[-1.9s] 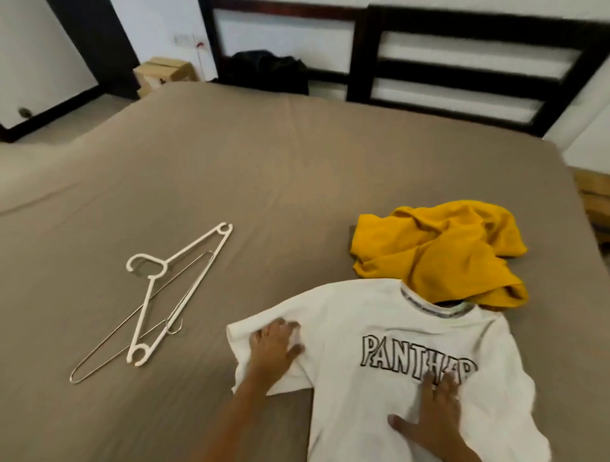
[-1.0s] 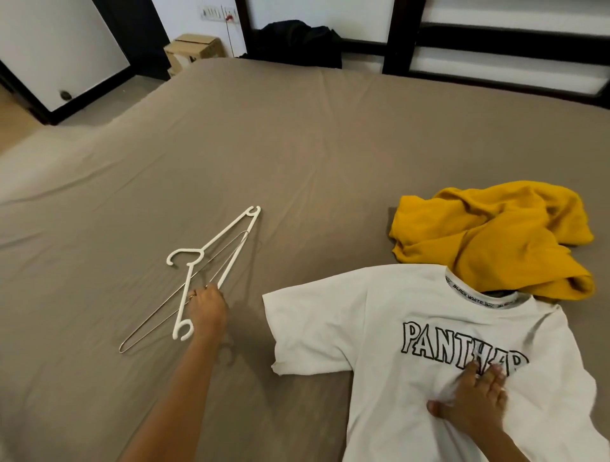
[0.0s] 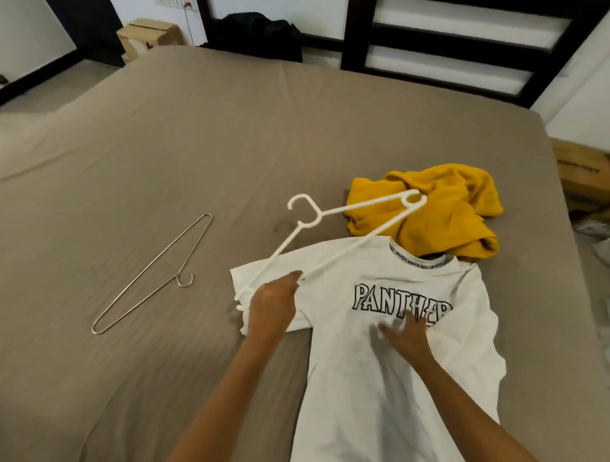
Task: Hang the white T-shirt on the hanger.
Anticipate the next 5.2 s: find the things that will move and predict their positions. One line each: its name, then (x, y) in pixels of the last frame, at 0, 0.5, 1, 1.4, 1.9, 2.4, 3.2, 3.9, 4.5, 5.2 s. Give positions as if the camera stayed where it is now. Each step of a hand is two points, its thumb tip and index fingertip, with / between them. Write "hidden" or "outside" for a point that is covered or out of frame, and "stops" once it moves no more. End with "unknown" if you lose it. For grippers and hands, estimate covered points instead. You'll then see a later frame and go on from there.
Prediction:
white PANTHER T-shirt: (386, 343) (386, 343) (386, 343) (389, 335) (381, 330) (381, 331) (383, 331) (370, 333) (359, 339) (365, 337)
white plastic hanger: (324, 238) (420, 278) (505, 258) (511, 259) (502, 253) (520, 262) (477, 265) (417, 245) (394, 257) (406, 252)
left hand: (290, 286)/(298, 275) (345, 292)/(365, 292) (387, 251)/(377, 246) (389, 241)/(375, 232) (380, 253)/(376, 246) (380, 243)/(376, 248) (404, 246)/(398, 248) (397, 250)/(392, 247) (369, 258)/(367, 259) (375, 261)/(370, 265)
right hand: (380, 319)/(405, 312) (455, 274)/(451, 260) (559, 274)/(545, 259) (572, 276)/(553, 258) (564, 267)/(547, 249) (585, 285)/(567, 267) (514, 285)/(495, 274) (424, 273)/(457, 280) (401, 280)/(430, 279) (417, 264)/(419, 265)

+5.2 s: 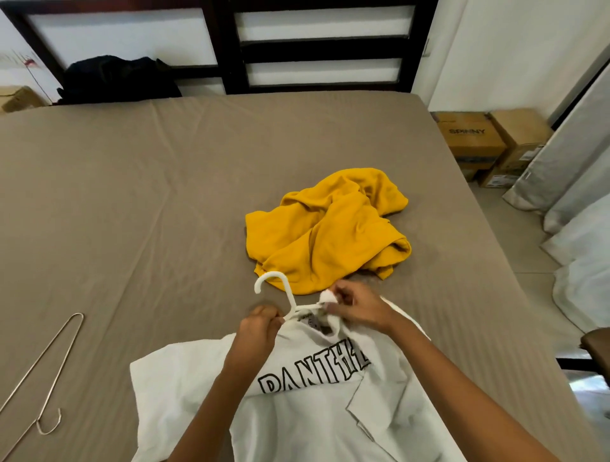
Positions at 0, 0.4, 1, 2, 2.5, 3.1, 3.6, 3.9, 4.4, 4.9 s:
white PANTHER T-shirt: (305, 400) (337, 385) hidden hidden hidden hidden hidden hidden hidden hidden
white plastic hanger: (295, 308) (305, 251) hidden hidden hidden hidden hidden hidden hidden hidden
left hand: (280, 315)/(277, 320) (283, 270)/(270, 240) unknown
right hand: (325, 305)/(330, 303) (406, 247)/(394, 243) unknown

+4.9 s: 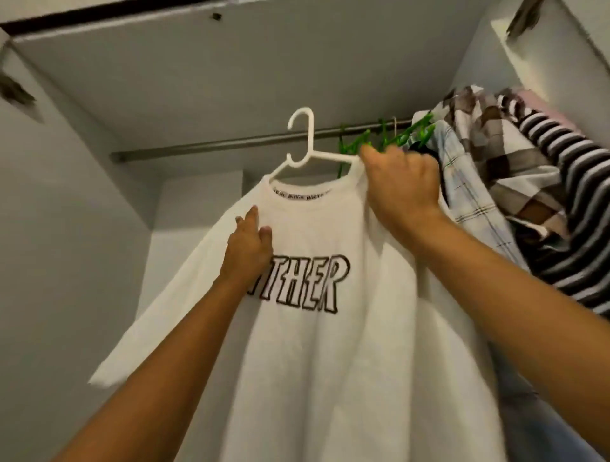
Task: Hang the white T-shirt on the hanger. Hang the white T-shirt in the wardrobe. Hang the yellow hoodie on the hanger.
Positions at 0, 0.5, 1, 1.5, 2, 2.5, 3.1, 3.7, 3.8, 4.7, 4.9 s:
white PANTHER T-shirt: (319, 333) (327, 282) (382, 279) (392, 292) (368, 273) hidden hidden hidden hidden hidden hidden
white plastic hanger: (305, 160) (319, 154) (375, 158) (366, 170) hidden hidden hidden hidden hidden hidden hidden
left hand: (264, 224)/(250, 205) (301, 226)/(297, 216) (348, 240)/(342, 227) (371, 251)/(364, 240) outside unknown
right hand: (381, 157)/(372, 156) (353, 141)/(351, 138) (402, 145)/(405, 144) (391, 193)/(387, 176) outside unknown

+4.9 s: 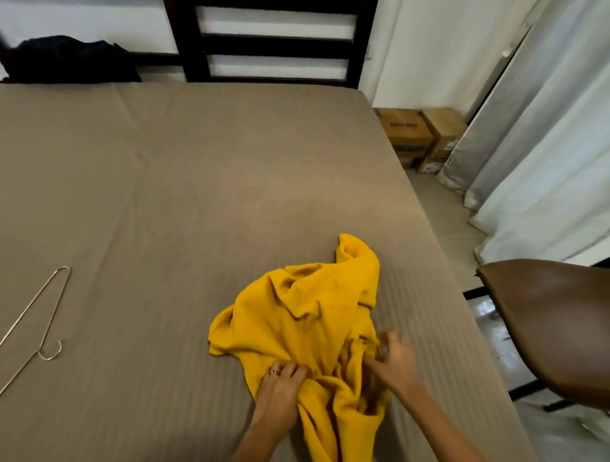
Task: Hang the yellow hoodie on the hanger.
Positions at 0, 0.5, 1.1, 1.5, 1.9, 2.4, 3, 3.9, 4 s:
yellow sweatshirt: (310, 333) (351, 367) (378, 367) (405, 318) (470, 194) (483, 286) (306, 314) (244, 314) (244, 314)
metal wire hanger: (33, 331) (33, 331) (33, 331) (33, 331) (33, 331) (33, 331) (33, 331) (20, 348) (24, 347)
left hand: (301, 392)/(308, 369) (250, 352)/(236, 374) (286, 358)/(285, 317) (346, 303)/(336, 275) (230, 25)/outside outside (213, 246)/(220, 221) outside outside
right hand: (362, 359)/(372, 344) (420, 390)/(428, 375) (319, 402)/(320, 379) (440, 253)/(434, 239) outside unknown

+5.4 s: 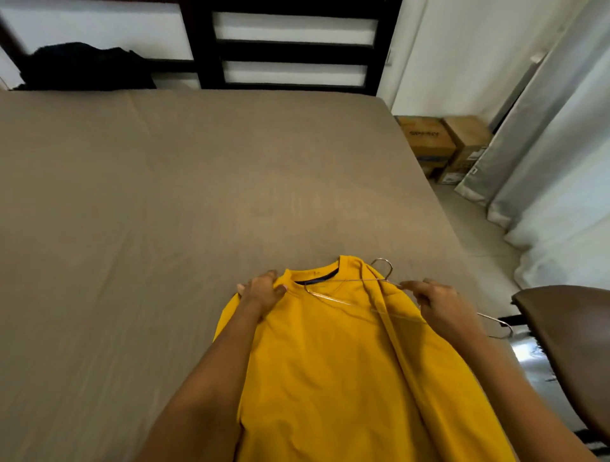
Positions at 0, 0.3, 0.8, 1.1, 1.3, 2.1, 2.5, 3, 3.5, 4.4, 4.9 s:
yellow sweatshirt: (343, 371) (341, 369) (333, 365) (322, 370) (319, 371) (320, 372) (345, 338) outside hidden hidden hidden
metal wire hanger: (391, 300) (389, 277) (346, 265) (312, 278) (308, 282) (291, 298) (340, 240) hidden hidden hidden hidden
left hand: (286, 284)/(276, 272) (283, 281)/(282, 278) (299, 283)/(302, 285) (288, 281)/(290, 276) (284, 285)/(286, 271) (273, 299)/(277, 288) (309, 248)/(317, 238) unknown
right hand: (418, 292)/(397, 283) (411, 272)/(392, 270) (367, 266)/(352, 269) (340, 270)/(352, 265) (307, 295)/(338, 288) (361, 265)/(360, 273) (400, 247)/(403, 233) unknown

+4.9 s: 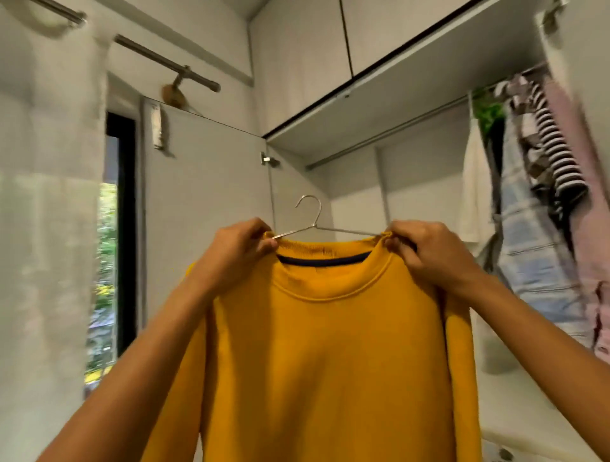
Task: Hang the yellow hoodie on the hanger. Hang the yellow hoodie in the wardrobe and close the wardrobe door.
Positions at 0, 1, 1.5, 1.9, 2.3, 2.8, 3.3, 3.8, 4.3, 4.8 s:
yellow sweatshirt: (329, 367) (459, 217) (468, 193) (475, 187) (475, 188) (471, 213) stops
metal wire hanger: (315, 228) (440, 141) (460, 115) (463, 110) (463, 108) (462, 109) (462, 109) hidden hidden hidden
left hand: (279, 237)/(273, 237) (432, 197)/(424, 180) (453, 191)/(447, 176) (452, 187)/(447, 173) (453, 194)/(449, 179) (439, 204)/(434, 195) (402, 257)/(398, 248) (336, 331)/(336, 324) (289, 410)/(292, 399) outside
right hand: (388, 238)/(387, 239) (468, 131)/(468, 131) (471, 112)/(474, 106) (473, 104)/(477, 102) (466, 111)/(471, 109) (449, 162)/(448, 151) (426, 234)/(429, 232) (372, 345)/(379, 340) (363, 437)/(365, 422) outside

